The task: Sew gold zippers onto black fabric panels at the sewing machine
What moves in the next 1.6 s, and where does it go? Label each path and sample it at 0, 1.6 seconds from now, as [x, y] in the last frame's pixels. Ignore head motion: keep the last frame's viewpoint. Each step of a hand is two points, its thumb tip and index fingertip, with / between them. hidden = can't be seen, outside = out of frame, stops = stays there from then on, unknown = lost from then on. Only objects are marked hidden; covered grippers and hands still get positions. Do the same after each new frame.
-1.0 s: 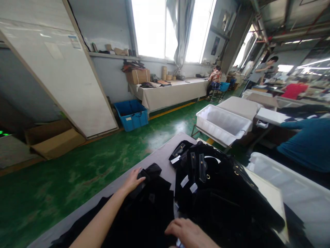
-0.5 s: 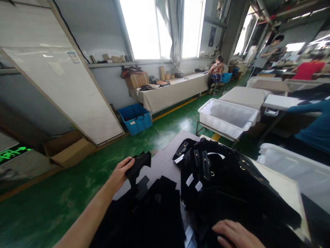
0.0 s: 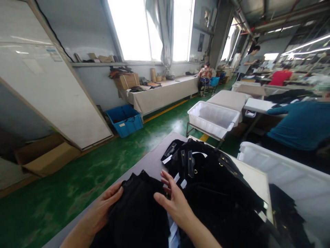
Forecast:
stack of black fabric panels: [137, 210] [156, 228]
right hand: [157, 195]/[161, 177] [195, 204]/[186, 208]

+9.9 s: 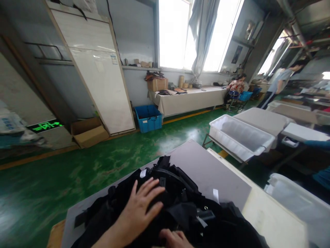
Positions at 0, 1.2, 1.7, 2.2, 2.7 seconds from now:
bundle of black panels with gold zippers: [178, 210] [164, 205] stops
long black fabric strip: hidden [158, 163] [149, 152] [181, 134] [241, 96]
left hand: [151, 203]/[154, 188] [164, 219]/[154, 190] [171, 228]/[165, 208] [158, 206]/[145, 186] [146, 198]/[137, 186]
right hand: [162, 221]/[163, 222] [163, 155]/[161, 167] [140, 150]/[141, 155] [169, 150]/[159, 160] [232, 90]/[213, 104]

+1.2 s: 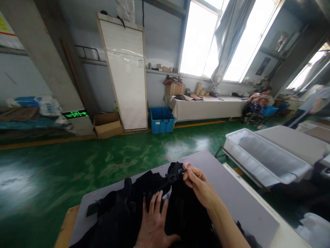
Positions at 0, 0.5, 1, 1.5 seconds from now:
long black fabric strip: [180, 172] [168, 157] [221, 147] outside
left hand: [176, 235]/[167, 199] outside/[177, 223] [171, 219]/[161, 193] [157, 205]/[149, 190]
right hand: [187, 164]/[182, 177] [159, 154]/[159, 159] [206, 163]/[191, 171] outside/[292, 122]

